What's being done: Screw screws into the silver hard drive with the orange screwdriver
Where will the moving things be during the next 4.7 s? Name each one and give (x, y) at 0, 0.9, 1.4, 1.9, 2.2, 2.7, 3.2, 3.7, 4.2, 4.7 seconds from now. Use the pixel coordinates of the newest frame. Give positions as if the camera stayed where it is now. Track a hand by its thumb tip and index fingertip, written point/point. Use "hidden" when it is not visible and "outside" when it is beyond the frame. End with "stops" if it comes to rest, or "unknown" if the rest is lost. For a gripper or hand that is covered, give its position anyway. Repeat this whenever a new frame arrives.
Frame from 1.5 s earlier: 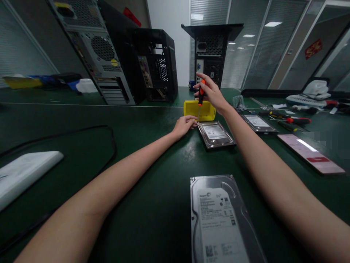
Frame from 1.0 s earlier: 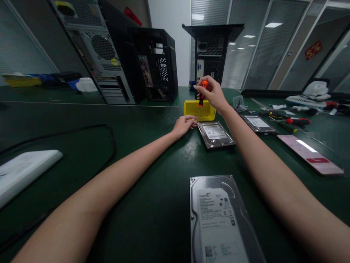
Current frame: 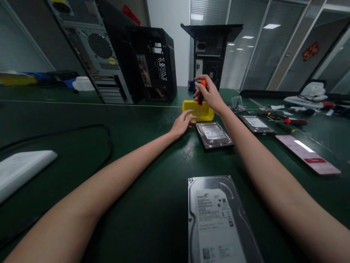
left hand: (191, 116)/(194, 111) (190, 112)/(188, 105) (195, 121)/(199, 118) (192, 119)/(197, 116) (187, 118)/(192, 115) (184, 125)/(191, 119) (186, 126)/(190, 119) (186, 125)/(190, 119) (189, 123)/(192, 117) (192, 122)/(196, 117)
right hand: (196, 82)/(193, 80) (195, 80)/(194, 84) (198, 78)/(193, 82) (195, 81)/(192, 83) (196, 82)/(193, 79) (197, 84)/(194, 82) (196, 85)/(194, 82) (196, 86)/(194, 83) (198, 85)/(198, 84) (195, 89)/(195, 81)

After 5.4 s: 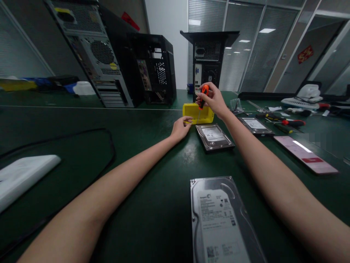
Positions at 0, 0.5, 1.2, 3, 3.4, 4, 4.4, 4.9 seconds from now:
orange and black screwdriver: (202, 102) (202, 102) (202, 101) hidden hidden (233, 129) (233, 131) (229, 135)
left hand: (190, 124)/(193, 119) (190, 124)/(194, 119) (190, 124)/(194, 120) (191, 126)/(187, 126) (191, 129)/(183, 130) (191, 128)/(185, 132) (190, 126)/(187, 130) (190, 126)/(188, 130)

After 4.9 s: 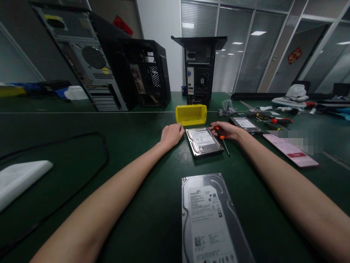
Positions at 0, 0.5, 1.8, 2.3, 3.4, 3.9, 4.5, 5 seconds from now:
left hand: (184, 128)/(182, 132) (185, 124)/(183, 129) (216, 135)/(216, 137) (216, 135)/(216, 137) (213, 138)/(217, 137) (210, 139)/(217, 136) stops
right hand: (213, 126)/(212, 125) (222, 122)/(222, 118) stops

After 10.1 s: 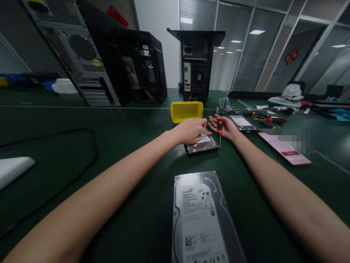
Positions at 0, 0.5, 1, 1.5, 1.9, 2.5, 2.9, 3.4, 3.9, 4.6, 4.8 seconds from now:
orange and black screwdriver: (220, 131) (220, 131) (220, 131) (221, 131) (221, 130) (220, 132) (220, 131) (219, 134) (226, 136) stops
right hand: (218, 120)/(217, 115) (218, 120)/(217, 115) (218, 120)/(217, 115) (218, 120)/(217, 115) (217, 120)/(217, 115) (217, 122)/(217, 117) (217, 121)/(217, 116) (206, 125)/(206, 122) (210, 130)/(205, 128) (213, 133)/(206, 129) (213, 133)/(206, 130)

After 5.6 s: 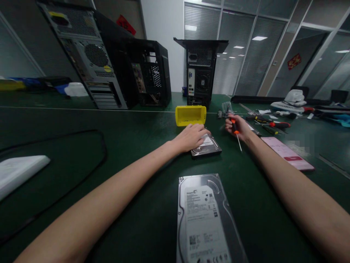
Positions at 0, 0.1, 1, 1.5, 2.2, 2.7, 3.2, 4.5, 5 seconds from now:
orange and black screwdriver: (236, 131) (234, 120) (219, 116) (222, 114) stops
right hand: (229, 117)/(229, 116) (235, 109)/(238, 109) (221, 88)/(219, 99) (225, 85)/(222, 97) (220, 87)/(216, 94) (219, 94)/(220, 97) stops

